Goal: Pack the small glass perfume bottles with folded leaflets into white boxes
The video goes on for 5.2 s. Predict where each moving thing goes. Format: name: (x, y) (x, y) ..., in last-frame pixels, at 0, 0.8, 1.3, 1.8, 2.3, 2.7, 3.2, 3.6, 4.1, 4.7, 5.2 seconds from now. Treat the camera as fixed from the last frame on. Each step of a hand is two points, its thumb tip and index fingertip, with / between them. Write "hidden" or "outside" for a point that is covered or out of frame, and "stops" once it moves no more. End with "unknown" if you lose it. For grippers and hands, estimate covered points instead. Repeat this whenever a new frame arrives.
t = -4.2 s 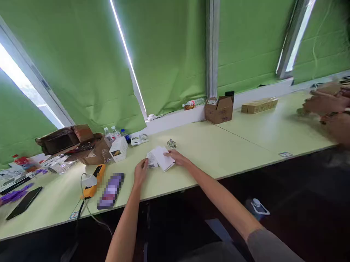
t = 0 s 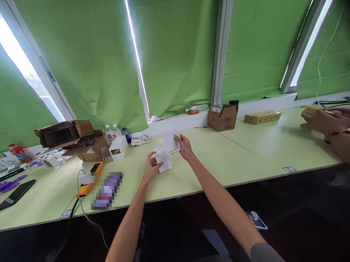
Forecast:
folded white leaflet: (171, 140) (157, 146) (156, 147) (158, 145) (158, 145) (158, 147) (159, 146) (160, 147) stops
right hand: (175, 136)/(174, 137) (161, 142)/(161, 141) (162, 144)/(161, 143) (165, 142)/(165, 143) (165, 142)/(165, 143) (165, 144)/(171, 151) (164, 145)/(167, 149) (165, 145)/(167, 149) (165, 146)/(164, 147) (166, 147)/(165, 146) (167, 146)/(165, 143)

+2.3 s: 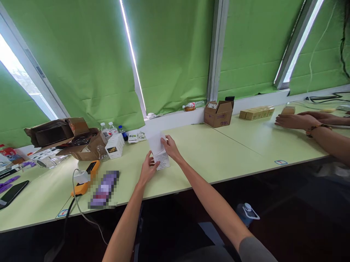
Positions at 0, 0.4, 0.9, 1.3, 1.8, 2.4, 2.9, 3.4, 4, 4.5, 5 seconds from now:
folded white leaflet: (155, 142) (155, 144) (156, 144) (157, 144) (156, 144) (157, 145) (158, 146) (158, 147) (158, 148) (157, 150) hidden
right hand: (162, 139)/(161, 140) (161, 141)/(167, 148) (161, 143)/(164, 146) (161, 142)/(164, 146) (161, 143)/(161, 144) (163, 144)/(162, 143) (163, 143)/(162, 140) (163, 143)/(162, 143) (165, 146)/(162, 144) (163, 150)/(160, 148) (164, 153)/(160, 152)

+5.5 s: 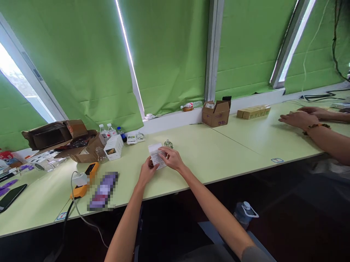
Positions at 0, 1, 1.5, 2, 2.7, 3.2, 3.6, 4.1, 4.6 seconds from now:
small white box: (157, 157) (144, 155) stops
small glass perfume bottle: (168, 145) (168, 145) (165, 148) (161, 153) (160, 155) stops
left hand: (159, 164)/(156, 156) (152, 164)/(146, 157) (160, 162)/(159, 156) (163, 156)/(160, 152) (162, 158)/(160, 155) (162, 158)/(158, 154) (162, 158)/(159, 155) (161, 157)/(158, 153) (160, 157)/(157, 153)
right hand: (161, 155)/(159, 150) (169, 146)/(172, 141) (168, 149)/(167, 144) (174, 146)/(172, 142) (173, 154)/(169, 151) (171, 155)/(167, 150) (174, 150)/(171, 147) (168, 154)/(165, 151) (167, 156)/(163, 154)

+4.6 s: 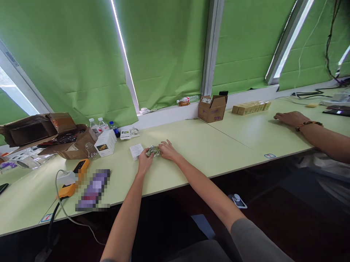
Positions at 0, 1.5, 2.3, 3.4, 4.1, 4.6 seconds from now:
small spray nozzle: hidden hidden (163, 150) (155, 144) stops
right hand: (162, 152)/(157, 150) (163, 152)/(161, 150) (164, 151)/(163, 152) (156, 146)/(155, 143) stops

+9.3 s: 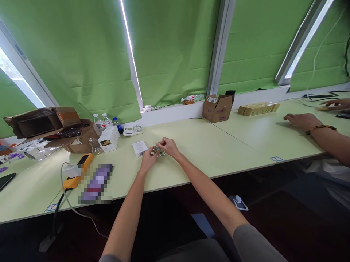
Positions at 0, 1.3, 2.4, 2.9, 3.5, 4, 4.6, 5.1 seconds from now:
right hand: (157, 144)/(162, 147) (157, 145)/(159, 146) (159, 145)/(157, 145) (158, 145)/(158, 147) (158, 146)/(159, 145) (157, 147)/(159, 147) (169, 134)/(166, 139) (172, 141)/(174, 141)

